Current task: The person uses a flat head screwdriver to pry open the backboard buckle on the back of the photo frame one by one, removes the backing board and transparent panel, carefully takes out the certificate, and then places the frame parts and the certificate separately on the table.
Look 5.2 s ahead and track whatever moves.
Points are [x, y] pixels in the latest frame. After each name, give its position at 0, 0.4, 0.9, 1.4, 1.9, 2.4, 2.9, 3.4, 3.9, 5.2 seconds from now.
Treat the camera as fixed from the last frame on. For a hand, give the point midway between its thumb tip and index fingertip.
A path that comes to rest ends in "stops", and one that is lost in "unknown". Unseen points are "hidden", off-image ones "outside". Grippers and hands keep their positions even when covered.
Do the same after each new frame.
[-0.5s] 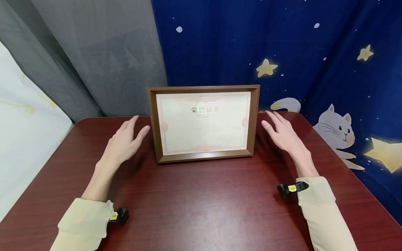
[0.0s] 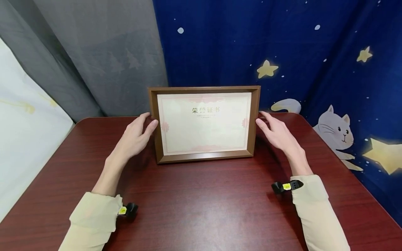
wooden photo frame: [205, 124] [205, 123] [205, 124] [207, 120] [208, 120] [210, 123] [211, 124] [212, 124] [213, 129] [212, 143]
left hand: [149, 117] [153, 124] [154, 125] [151, 124] [148, 116] [154, 116] [156, 119] [157, 122] [157, 127] [164, 144]
right hand: [255, 115] [250, 121] [249, 124] [251, 121] [254, 118] [255, 116] [254, 122] [257, 123] [254, 125] [250, 143]

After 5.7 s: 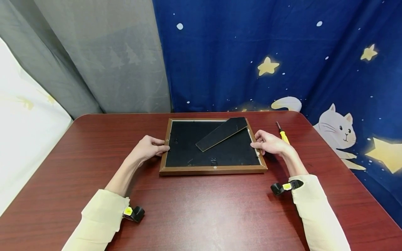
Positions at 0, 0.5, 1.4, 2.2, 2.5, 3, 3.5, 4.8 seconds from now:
yellow-handled flat head screwdriver: [283, 135] [283, 135] [283, 135] [283, 135] [283, 135] [283, 133] [281, 132] [271, 118]
right hand: [250, 143] [250, 143] [253, 138] [275, 128] [280, 130] [282, 139] [282, 138] [274, 117]

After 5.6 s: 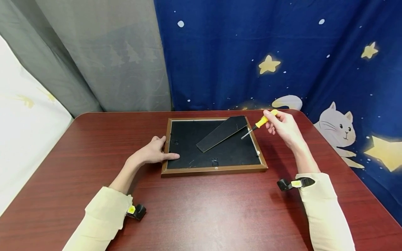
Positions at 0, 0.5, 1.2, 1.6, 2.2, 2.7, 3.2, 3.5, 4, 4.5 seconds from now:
yellow-handled flat head screwdriver: [261, 123] [252, 135] [246, 140] [245, 140] [245, 143] [246, 145] [243, 143] [244, 146] [249, 155] [250, 149]
right hand: [261, 116] [249, 125] [241, 132] [240, 132] [240, 133] [241, 136] [238, 134] [239, 139] [244, 151] [246, 143]

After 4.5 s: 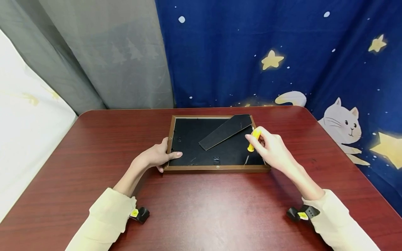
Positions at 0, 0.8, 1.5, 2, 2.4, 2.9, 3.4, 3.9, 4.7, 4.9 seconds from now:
yellow-handled flat head screwdriver: [252, 146] [255, 139] [244, 134] [218, 136] [206, 141] [201, 142] [199, 141] [195, 144] stops
right hand: [248, 140] [252, 129] [243, 123] [215, 126] [203, 131] [197, 134] [196, 132] [189, 138] [187, 148] [187, 148]

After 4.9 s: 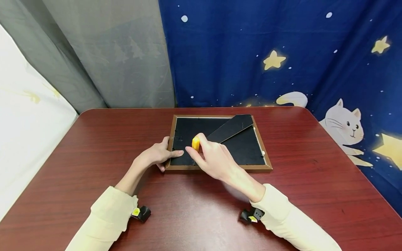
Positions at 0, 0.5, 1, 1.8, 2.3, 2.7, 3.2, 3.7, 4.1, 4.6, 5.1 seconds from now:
yellow-handled flat head screwdriver: [195, 146] [197, 146] [210, 132] [201, 136] [196, 138] [195, 138] [194, 140] [193, 140] [186, 135] [176, 133] [167, 124]
left hand: [172, 145] [172, 145] [172, 146] [169, 145] [171, 146] [171, 144] [171, 144] [171, 145] [171, 145] [172, 144] [174, 155]
right hand: [188, 149] [191, 143] [207, 126] [199, 130] [196, 134] [195, 135] [194, 137] [191, 139] [181, 134] [171, 129] [164, 128]

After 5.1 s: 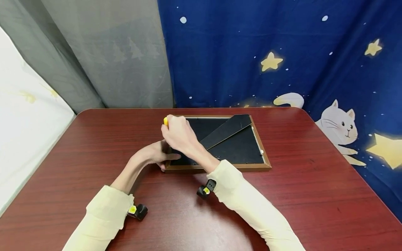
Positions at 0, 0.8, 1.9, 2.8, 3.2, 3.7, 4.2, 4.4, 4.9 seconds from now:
yellow-handled flat head screwdriver: [166, 124] [190, 129] [192, 121] [182, 117] [169, 112] [170, 113] [184, 108] [195, 107] [207, 114]
left hand: [174, 155] [170, 144] stops
right hand: [164, 127] [184, 124] [189, 117] [176, 113] [163, 114] [164, 115] [179, 105] [189, 105] [199, 114]

